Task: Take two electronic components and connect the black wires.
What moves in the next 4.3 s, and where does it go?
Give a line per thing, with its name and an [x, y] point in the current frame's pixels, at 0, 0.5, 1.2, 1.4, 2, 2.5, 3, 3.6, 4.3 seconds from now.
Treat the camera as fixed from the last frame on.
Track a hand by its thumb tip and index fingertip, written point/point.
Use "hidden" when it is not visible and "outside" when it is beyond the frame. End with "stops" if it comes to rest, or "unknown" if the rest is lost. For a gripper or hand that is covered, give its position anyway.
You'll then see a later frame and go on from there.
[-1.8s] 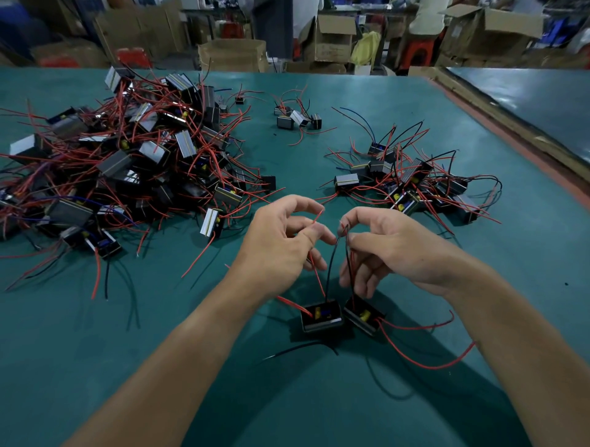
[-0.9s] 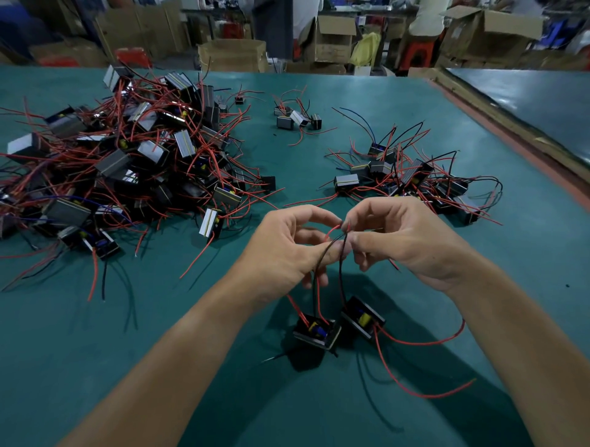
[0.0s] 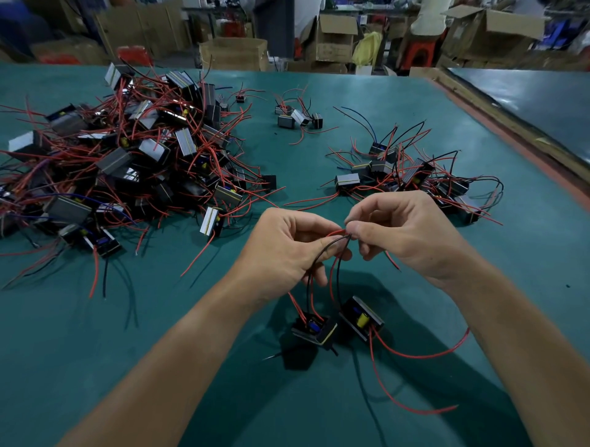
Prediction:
left hand: [345, 238]/[351, 242] [345, 244]/[352, 245] [356, 251]/[364, 251] [355, 247]/[364, 251] [333, 228]/[339, 232] [343, 231]/[347, 235] [333, 229]/[340, 235] [345, 238]/[351, 242] [354, 239]/[355, 237]
right hand: [345, 228]/[347, 229] [349, 231]/[352, 242] [366, 258]/[367, 253] [359, 245]/[368, 256] [339, 232]/[340, 230] [352, 234]/[346, 245] [339, 236]/[342, 233] [351, 246]/[350, 245] [354, 238]/[362, 242]

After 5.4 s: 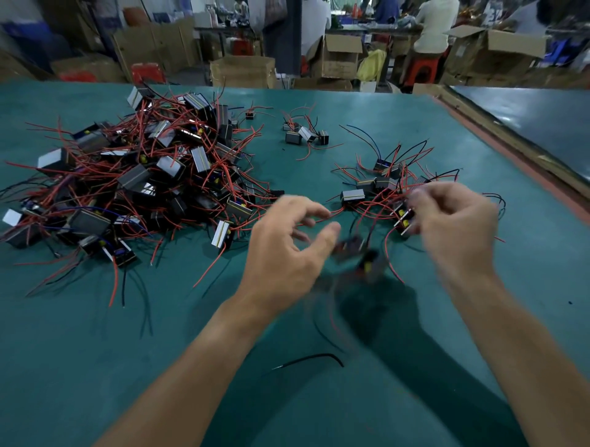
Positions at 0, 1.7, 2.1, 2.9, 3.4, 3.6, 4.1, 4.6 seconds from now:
silver-sided black module with red and black wires: [222, 234] [222, 234] [251, 243] [309, 261] [290, 244] [293, 249] hidden hidden
black module with orange-yellow part and red and black wires: hidden [317, 159] [362, 213] [363, 224] [350, 255] [347, 258] [349, 267] [348, 266]
left hand: [335, 224]/[331, 220] [328, 251]/[320, 254] [257, 214]/[230, 198] [297, 257]/[320, 243] [282, 226]/[295, 221] [286, 222]/[293, 220] [231, 210]/[255, 201] [257, 231]/[247, 191]
right hand: [411, 196]/[410, 200] [300, 162]/[292, 168] [351, 226]/[356, 195] [363, 235]/[349, 213] [348, 233]/[342, 206] [345, 233]/[342, 205] [376, 212]/[371, 228] [329, 260]/[333, 237]

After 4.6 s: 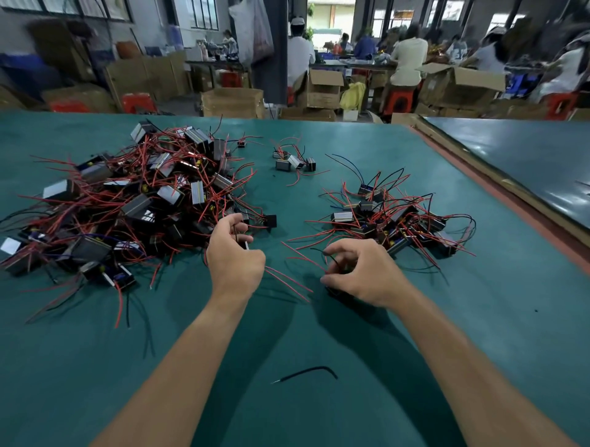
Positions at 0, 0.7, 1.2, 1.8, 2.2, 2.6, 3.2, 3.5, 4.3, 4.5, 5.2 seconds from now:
silver-sided black module with red and black wires: hidden [271, 262] [279, 286] [268, 305] [268, 314] [272, 324] [277, 324] [279, 324] hidden hidden hidden
black module with orange-yellow part and red and black wires: [337, 284] [347, 275] [341, 280] [354, 307] [358, 310] [356, 310] [357, 321] [357, 321] [357, 321] [358, 322] [363, 335]
left hand: [253, 254]/[242, 217] [269, 279]/[281, 228] [275, 253]/[291, 245] [291, 245]/[298, 244] [298, 246]/[304, 248] [304, 267]/[329, 253] [319, 259]/[333, 253] [318, 261]/[329, 251] [337, 282]/[338, 274] [342, 283]/[343, 283] [345, 289]/[345, 298]
right hand: [320, 279]/[323, 258] [403, 224]/[392, 226] [329, 258]/[339, 272] [334, 257]/[326, 273] [334, 268]/[334, 271] [330, 287]/[335, 289] [341, 262]/[337, 263] [341, 263]/[340, 269] [340, 265]/[343, 273] [341, 275]/[346, 281] [348, 294]/[350, 292]

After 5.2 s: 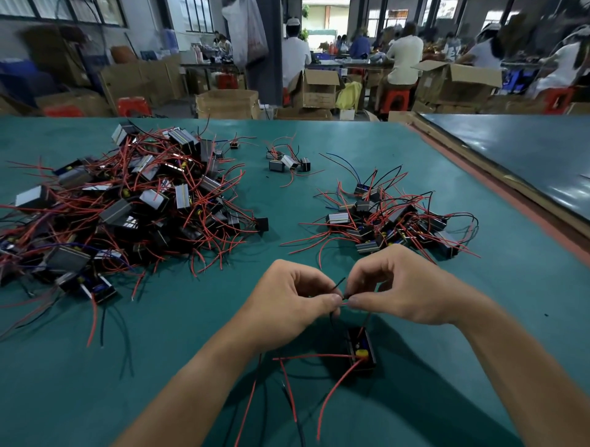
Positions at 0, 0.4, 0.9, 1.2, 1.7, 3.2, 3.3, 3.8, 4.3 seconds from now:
black module with orange-yellow part and red and black wires: [361, 348] [359, 352] [359, 354] [360, 353] [352, 350] [337, 335] stops
left hand: [341, 298]/[341, 308] [337, 304]/[342, 309] [338, 306]/[343, 312] [340, 302]/[344, 308] [332, 291]/[337, 297] [328, 276]/[332, 274] [325, 271]/[335, 267] [324, 272]/[332, 273] [334, 278]/[344, 281]
right hand: [345, 303]/[347, 301] [345, 301]/[351, 305] [344, 303]/[353, 310] [343, 297]/[351, 306] [346, 278]/[356, 288] [335, 272]/[339, 279] [338, 269]/[341, 277] [343, 268]/[344, 273] [340, 270]/[336, 273]

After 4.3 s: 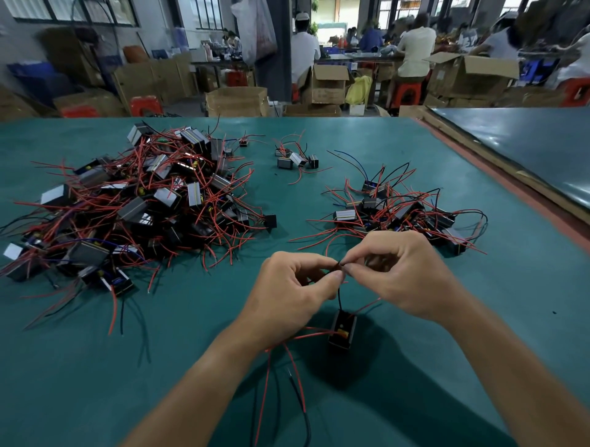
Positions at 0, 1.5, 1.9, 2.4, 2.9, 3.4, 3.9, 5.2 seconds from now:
left hand: [340, 274]/[349, 277] [344, 279]/[348, 288] [332, 274]/[342, 287] [330, 269]/[334, 283] [338, 279]/[344, 288] [348, 280]/[351, 288] [347, 278]/[348, 287] [343, 281]/[345, 291]
right hand: [345, 266]/[342, 269] [348, 267]/[352, 278] [347, 269]/[348, 275] [344, 270]/[351, 279] [344, 269]/[346, 278] [350, 272]/[353, 282] [350, 278]/[351, 272] [347, 287]/[354, 289]

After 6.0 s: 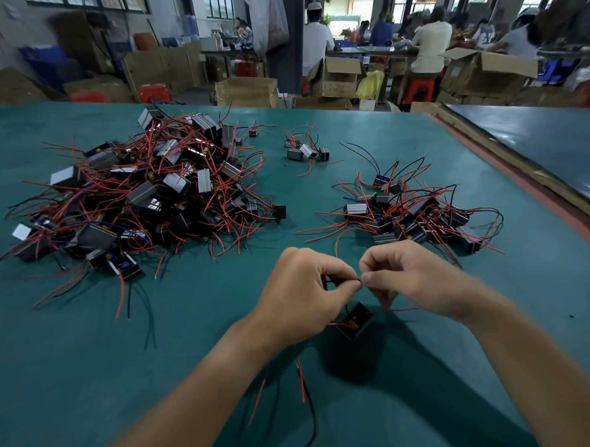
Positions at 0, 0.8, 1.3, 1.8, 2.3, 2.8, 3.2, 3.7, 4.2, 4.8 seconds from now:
black module with orange-yellow part and red and black wires: [356, 321] [359, 321] [369, 332] [369, 330] [369, 332] [354, 322] [354, 322] [356, 311] [354, 300] [355, 300]
left hand: [356, 281]/[359, 288] [353, 280]/[354, 288] [358, 292]/[358, 295] [359, 289]/[360, 292] [361, 290]/[362, 294] [336, 272]/[334, 281] [340, 262]/[333, 278] [341, 261]/[335, 272] [305, 243]/[308, 237] [316, 274]/[312, 263]
right hand: [361, 276]/[370, 286] [357, 279]/[362, 284] [359, 291]/[363, 298] [360, 289]/[363, 295] [361, 290]/[372, 300] [369, 319]/[384, 312] [385, 308]/[396, 310] [390, 272]/[400, 281] [392, 251]/[387, 256] [392, 244]/[387, 244]

